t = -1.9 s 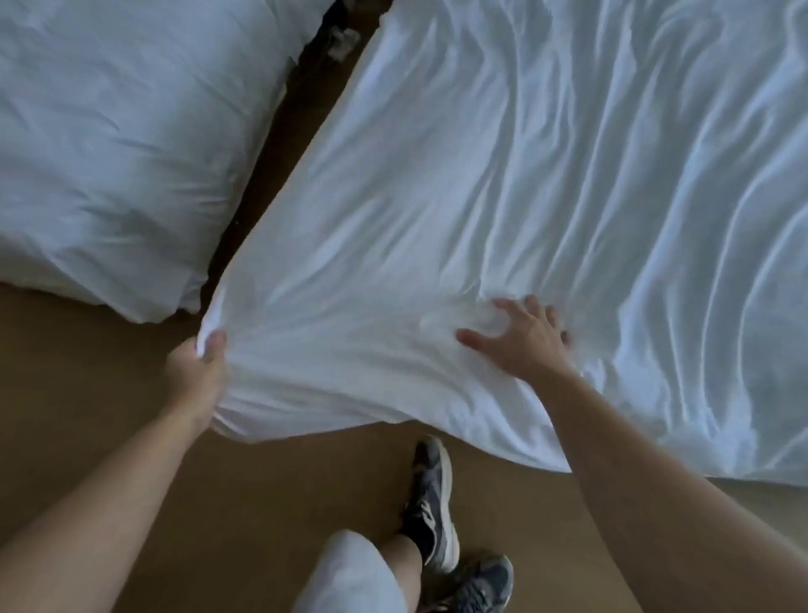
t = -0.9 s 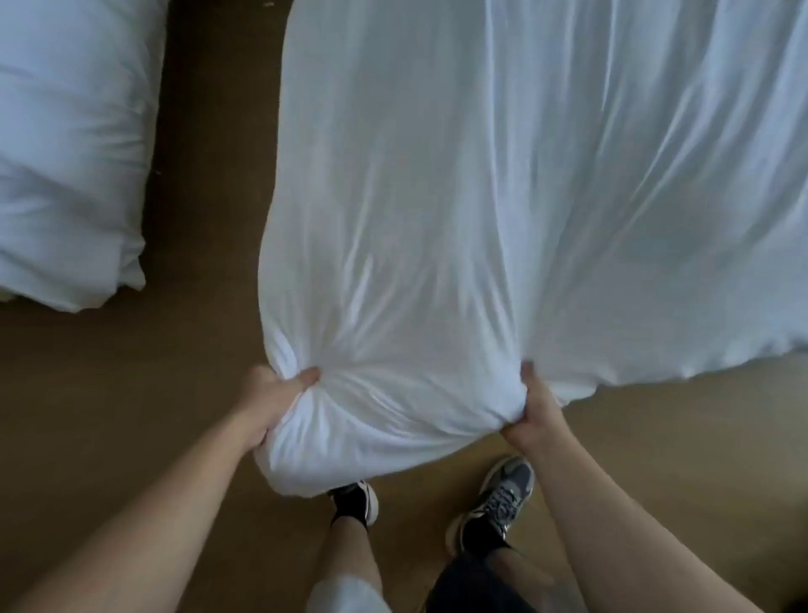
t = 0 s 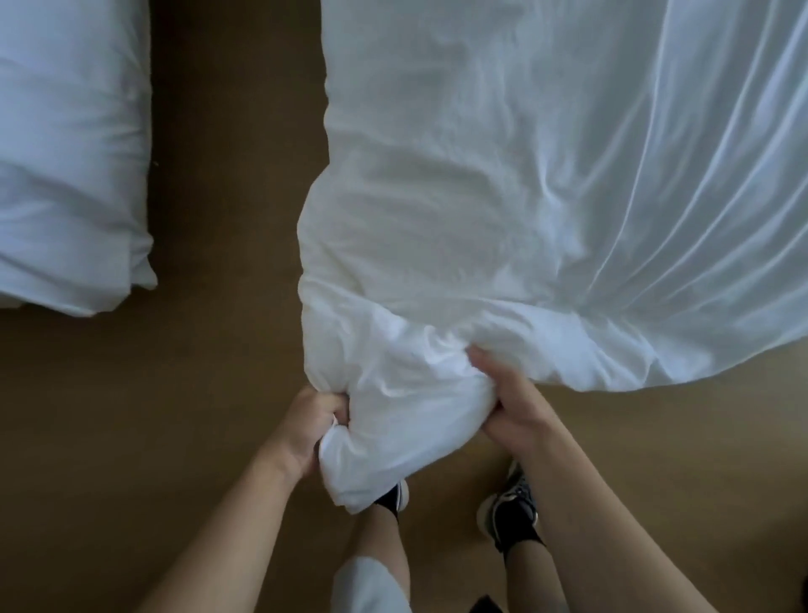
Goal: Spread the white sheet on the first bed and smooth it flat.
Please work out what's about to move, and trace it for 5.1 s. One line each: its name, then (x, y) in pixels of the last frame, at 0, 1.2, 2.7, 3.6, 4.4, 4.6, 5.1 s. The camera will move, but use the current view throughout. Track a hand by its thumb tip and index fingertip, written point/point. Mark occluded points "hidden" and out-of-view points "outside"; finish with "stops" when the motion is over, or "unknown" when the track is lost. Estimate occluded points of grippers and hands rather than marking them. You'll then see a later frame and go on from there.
white duvet sheet: (543, 190) (531, 186) (470, 46) outside outside outside outside
left hand: (349, 419)/(362, 403) (385, 247)/(375, 247) (348, 67)/(361, 112) outside outside outside outside
right hand: (465, 355)/(452, 351) (376, 363)/(367, 412) (355, 229)/(357, 216) (333, 21)/(342, 32) outside outside outside

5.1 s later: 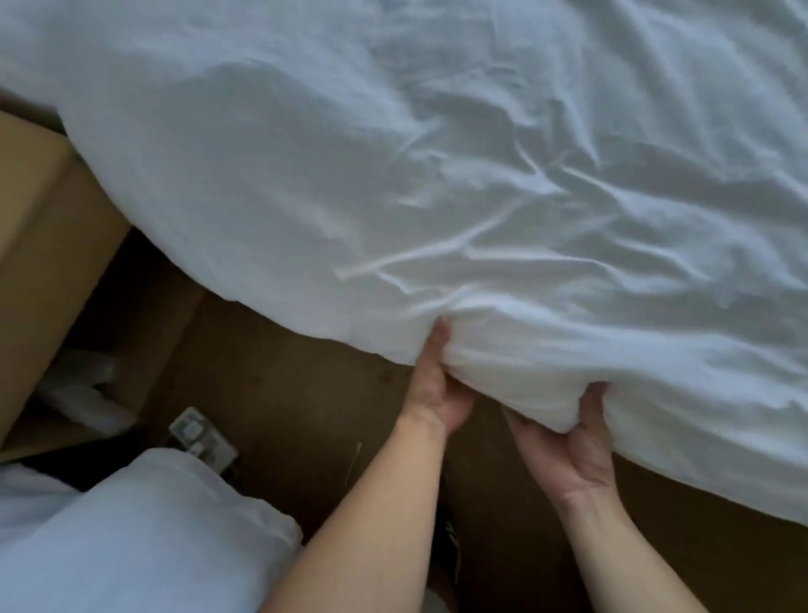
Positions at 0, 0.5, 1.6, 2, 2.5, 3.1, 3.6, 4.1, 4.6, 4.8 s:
white duvet sheet: (492, 190) (511, 175) (403, 141) (393, 152) (336, 57) outside outside outside outside outside
left hand: (456, 314)/(479, 311) (390, 255)/(418, 248) (197, 273)/(228, 264) (179, 317)/(204, 316) unknown
right hand: (588, 367)/(539, 354) (607, 313)/(553, 313) (446, 307)/(410, 308) (442, 332)/(407, 345) unknown

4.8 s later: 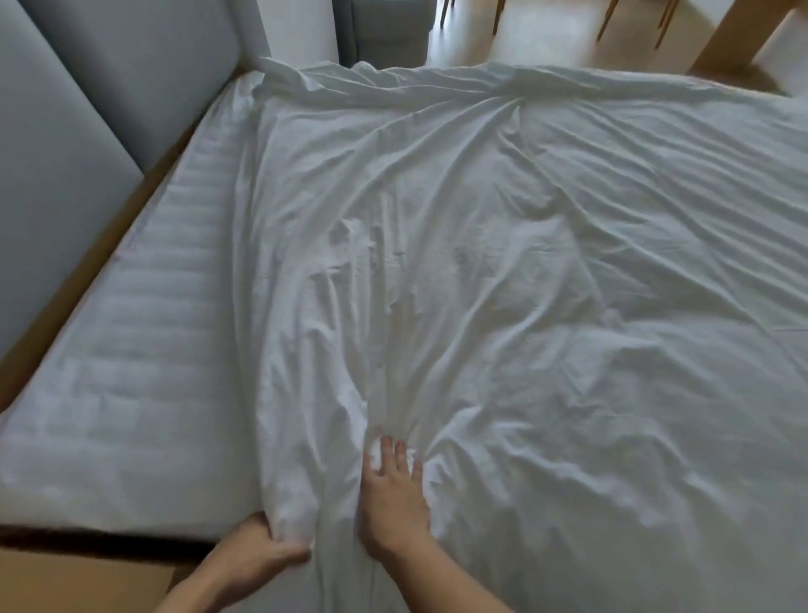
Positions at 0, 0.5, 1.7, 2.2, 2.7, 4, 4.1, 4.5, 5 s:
white duvet sheet: (530, 303) (642, 369) (771, 383) (591, 220) (539, 167) (553, 138) (555, 139) (552, 158) (600, 180)
left hand: (313, 558)/(300, 531) (470, 484)/(477, 487) (569, 388)/(534, 365) (472, 279)/(404, 264) (440, 167)/(414, 186) (504, 111)/(495, 93) (504, 102)/(490, 86) (451, 153)/(427, 166) (476, 245)/(457, 256)
right hand: (375, 502)/(371, 442) outside/(507, 545) (805, 493)/(799, 473) (510, 286)/(565, 241) (583, 207)/(581, 224) (540, 159)/(543, 177) (544, 162)/(546, 176) (544, 159)/(545, 179) (564, 236)/(569, 246)

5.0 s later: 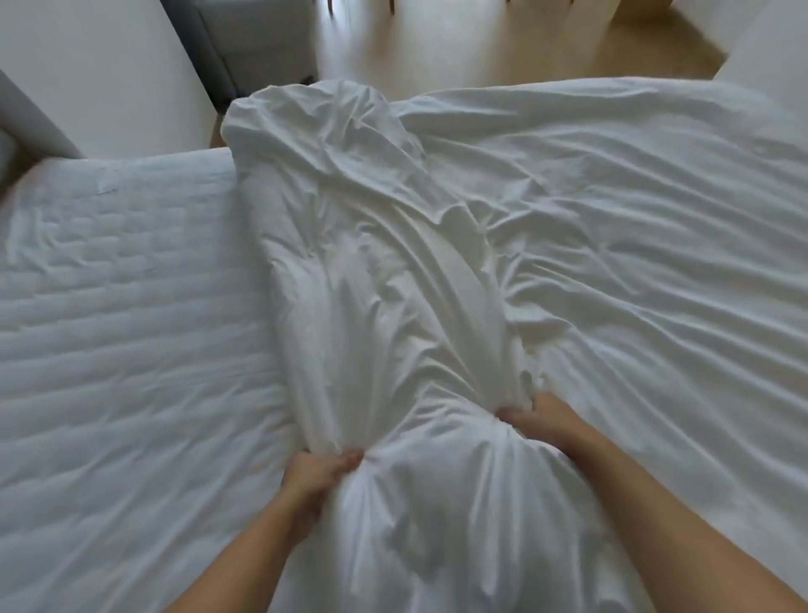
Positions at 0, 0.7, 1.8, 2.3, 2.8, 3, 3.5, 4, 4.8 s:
white duvet sheet: (530, 316) (785, 611) outside outside outside outside outside outside (746, 136)
left hand: (369, 462)/(350, 462) outside outside outside outside outside outside outside (789, 137)/(749, 129)
right hand: (494, 416)/(505, 409) outside outside outside outside outside outside outside (780, 118)/(780, 100)

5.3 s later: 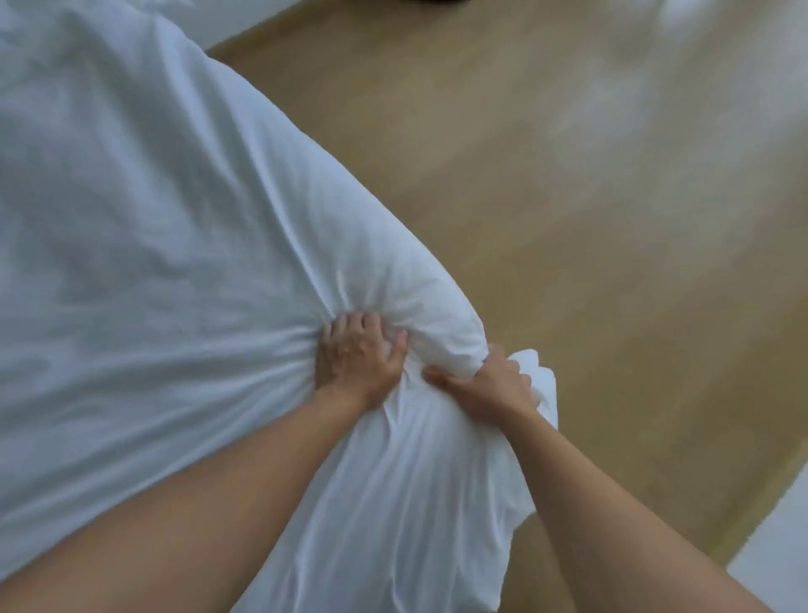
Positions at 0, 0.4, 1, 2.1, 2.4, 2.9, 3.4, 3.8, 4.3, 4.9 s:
white duvet sheet: (202, 316) (182, 273) (130, 177) (36, 92) (29, 64) (34, 31) (43, 39) (45, 29) (27, 26) (52, 72)
left hand: (407, 335)/(374, 322) (370, 254)/(341, 220) (300, 165)/(255, 172) (157, 25)/(113, 64) (182, 33)/(136, 62) (167, 26)/(154, 29) outside outside outside/(123, 11) (207, 45)/(221, 71)
right hand: (423, 369)/(485, 349) (400, 261)/(415, 280) (315, 153)/(330, 199) outside/(134, 17) outside/(90, 10) outside outside outside outside/(93, 0) outside/(131, 11)

